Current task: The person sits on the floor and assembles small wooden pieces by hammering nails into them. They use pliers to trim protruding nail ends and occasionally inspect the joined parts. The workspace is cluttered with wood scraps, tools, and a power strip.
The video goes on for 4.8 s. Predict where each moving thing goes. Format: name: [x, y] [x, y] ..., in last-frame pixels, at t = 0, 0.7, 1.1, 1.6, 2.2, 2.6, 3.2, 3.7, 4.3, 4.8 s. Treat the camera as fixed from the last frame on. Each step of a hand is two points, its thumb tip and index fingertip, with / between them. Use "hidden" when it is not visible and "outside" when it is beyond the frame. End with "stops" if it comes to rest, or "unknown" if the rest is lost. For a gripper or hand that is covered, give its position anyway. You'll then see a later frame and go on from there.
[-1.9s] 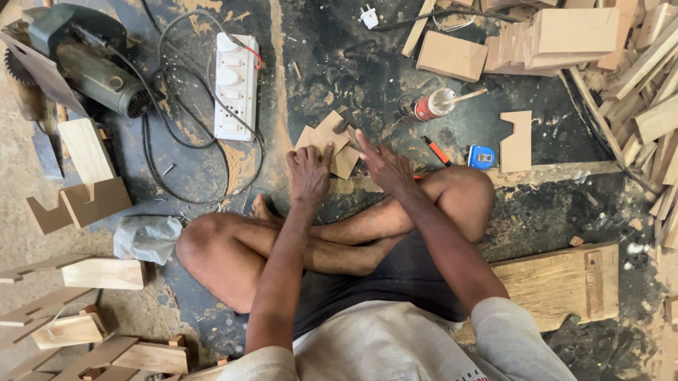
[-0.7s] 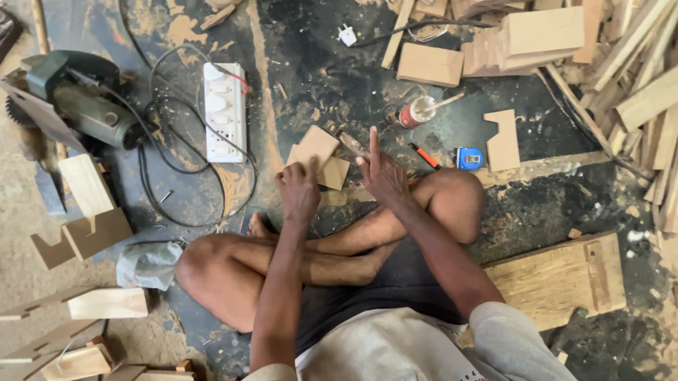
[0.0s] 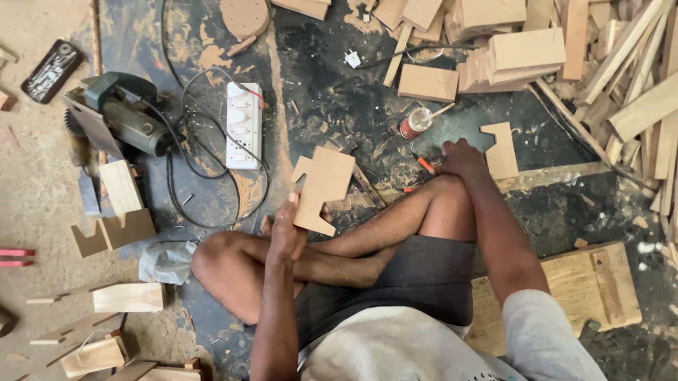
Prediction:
orange-handled pliers: [421, 173] [434, 164] [488, 164] [480, 233] [412, 267] [410, 273] [408, 265] [419, 244] [436, 223] [419, 165]
notched wooden piece: [323, 188] [335, 196] [327, 192] [325, 208] [333, 243] [335, 241] [339, 233] [342, 226] [338, 233] [314, 237]
left hand: [294, 195]/[316, 189] [319, 212]/[331, 196] [332, 217]/[327, 194] [337, 221]/[328, 204] [348, 253]/[331, 219] [352, 250]/[335, 219] [359, 244]/[345, 214] [362, 237]/[351, 214] [350, 244]/[340, 216] [323, 248]/[317, 233]
right hand: [433, 174]/[444, 153] [434, 155]/[448, 140] [503, 133]/[506, 124] [519, 210]/[490, 208] [441, 268]/[409, 246] [426, 281]/[406, 255] [449, 262]/[415, 242] [474, 228]/[431, 214] [509, 188]/[461, 199] [448, 143]/[431, 138]

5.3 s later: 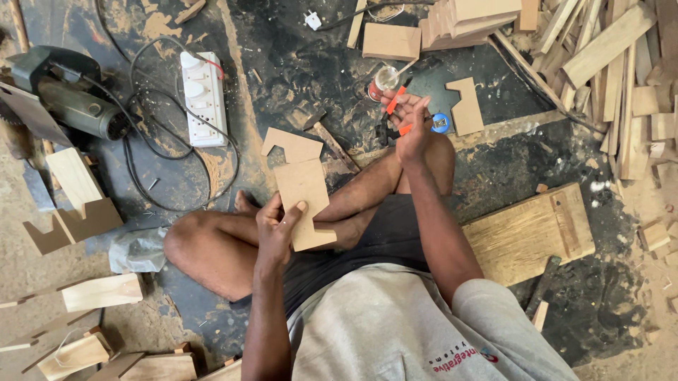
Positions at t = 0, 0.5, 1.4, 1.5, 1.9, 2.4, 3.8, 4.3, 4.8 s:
orange-handled pliers: [395, 119] [397, 127] [362, 191] [366, 192] [376, 179] [376, 179] [454, 167] [466, 178] [469, 185]
notched wooden piece: [304, 203] [317, 209] [327, 218] [328, 218] [332, 226] [332, 227] [273, 87] stops
left hand: [303, 204]/[303, 192] [313, 206]/[316, 196] [332, 213]/[333, 208] [333, 215]/[334, 211] [336, 225]/[340, 215] [336, 227]/[338, 222] [312, 161]/[277, 121] [294, 166]/[270, 136] [272, 137]/[270, 130]
right hand: [429, 98]/[400, 95] [439, 113]/[402, 107] [398, 193]/[363, 194] [398, 196]/[369, 184] [424, 136]/[388, 155] [424, 130]/[389, 147] [503, 142]/[475, 139] [483, 140]/[522, 135] [457, 119]/[469, 104]

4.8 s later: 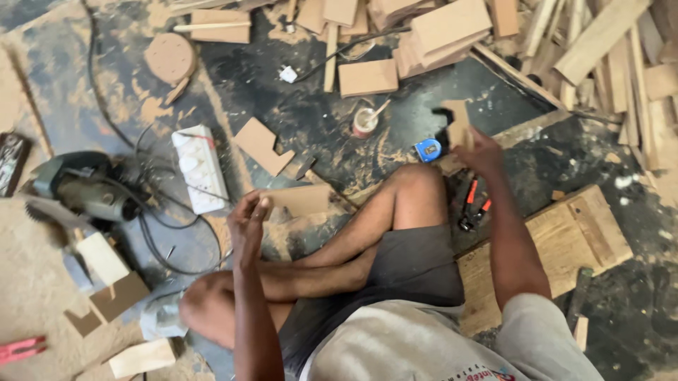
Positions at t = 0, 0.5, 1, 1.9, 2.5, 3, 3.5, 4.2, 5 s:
notched wooden piece: [297, 202] [355, 238] [332, 255] [330, 255] [332, 252] [340, 254] [343, 260] [346, 262] [353, 247]
notched wooden piece: [458, 127] [367, 224] [357, 244] [351, 242] [341, 247] [350, 249] [351, 254] [355, 256] [361, 244]
left hand: [266, 201]/[264, 193] [331, 209]/[337, 196] [283, 220]/[302, 220] [305, 217]/[304, 207] [303, 215]/[305, 214] [355, 312]/[314, 220] [359, 306]/[319, 228] [358, 306]/[319, 229] [362, 300]/[325, 222]
right hand: [449, 145]/[461, 126] [387, 244]/[354, 221] [404, 262]/[350, 256] [366, 264]/[341, 254] [351, 275]/[329, 257] [362, 272]/[339, 256] [366, 290]/[340, 263] [366, 292]/[336, 269] [371, 275]/[348, 248]

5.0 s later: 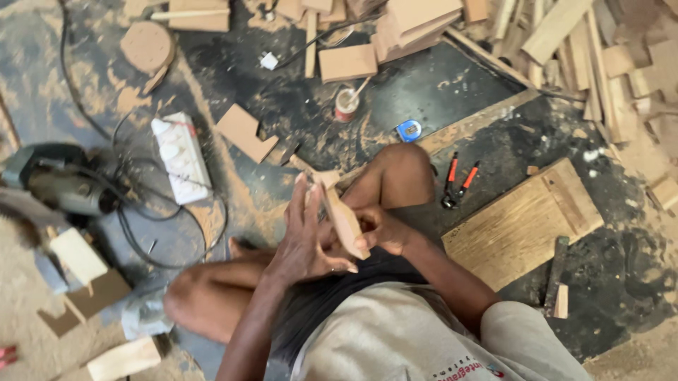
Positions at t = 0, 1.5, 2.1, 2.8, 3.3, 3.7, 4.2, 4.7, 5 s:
notched wooden piece: [341, 217] hidden hidden hidden [270, 178] [270, 192] [261, 200] [266, 206] [252, 204]
notched wooden piece: [349, 217] [443, 110] stops
notched wooden piece: [318, 5] [318, 5] outside [303, 74] [294, 151] [306, 169] [336, 160] [356, 165] [349, 167]
left hand: [352, 268]/[311, 187] [307, 228]/[299, 216] [311, 219]/[305, 210] [292, 202]/[276, 194] [299, 206]/[260, 146] [296, 237]/[268, 178] [264, 210]/[272, 199] [268, 202]/[259, 198] [251, 199]/[233, 199]
right hand: [360, 243]/[336, 222] [343, 43]/[358, 14] [294, 1]/outside [305, 106]/[292, 56] [302, 217]/[280, 151] [323, 235]/[294, 191] [350, 182]/[323, 169] [367, 173]/[346, 174] [362, 172]/[341, 172]

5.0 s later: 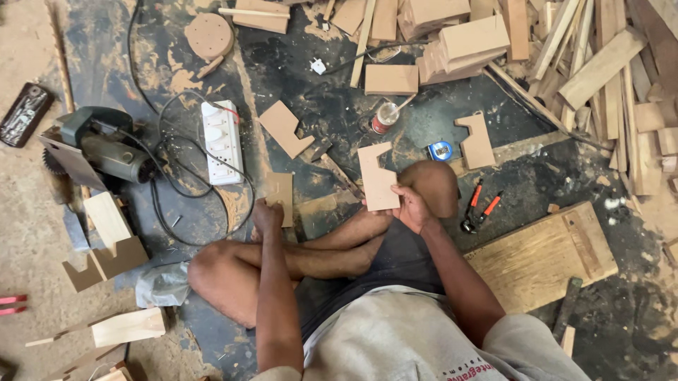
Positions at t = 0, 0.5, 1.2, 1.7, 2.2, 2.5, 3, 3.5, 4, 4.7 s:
small wooden-handled hammer: [337, 171] [337, 171] [334, 167] [345, 150] [336, 132] [317, 112] [320, 108] [313, 106] stops
notched wooden piece: [377, 178] [358, 185] [287, 177] [285, 118] [284, 104] stops
left hand: [281, 194]/[263, 191] [355, 205]/[330, 182] [302, 199]/[271, 177] [291, 145]/[275, 113] [293, 134]/[283, 105] stops
right hand: [394, 184]/[372, 181] [366, 201]/[358, 189] [342, 189]/[348, 169] [339, 157]/[344, 168] [339, 148]/[343, 125] [327, 130]/[322, 107] [323, 124]/[337, 107] [329, 123]/[321, 99] [328, 117]/[321, 94] [325, 118]/[318, 95]

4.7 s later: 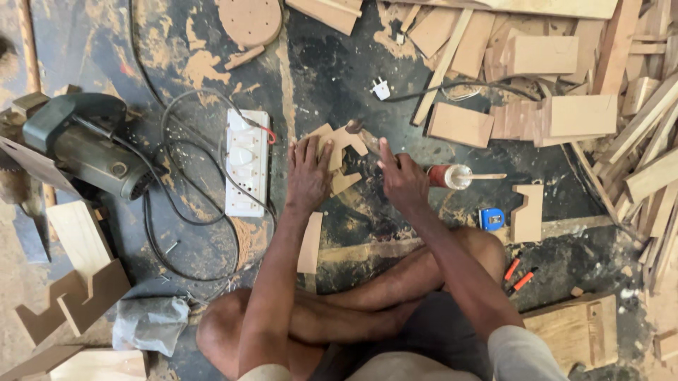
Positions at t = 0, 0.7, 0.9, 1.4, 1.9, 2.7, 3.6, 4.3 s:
small wooden-handled hammer: [370, 142] [391, 191] [390, 189] [392, 188] [395, 186] [364, 147] [363, 144] [387, 174]
notched wooden piece: [342, 146] [306, 130] [319, 142] [330, 145] [324, 145] stops
left hand: [336, 172]/[331, 138] [333, 154]/[298, 127] [320, 147]/[320, 145] [340, 163]/[339, 167] [317, 161]/[335, 142] [323, 162]/[335, 143] [325, 162]/[335, 143] [323, 160]/[327, 137]
right hand: [379, 163]/[381, 140] [383, 200]/[393, 188] [382, 197]/[390, 187] [385, 197]/[389, 189] [388, 196]/[392, 188] [368, 166]/[370, 140] [373, 162]/[371, 136] [382, 190]/[397, 163]

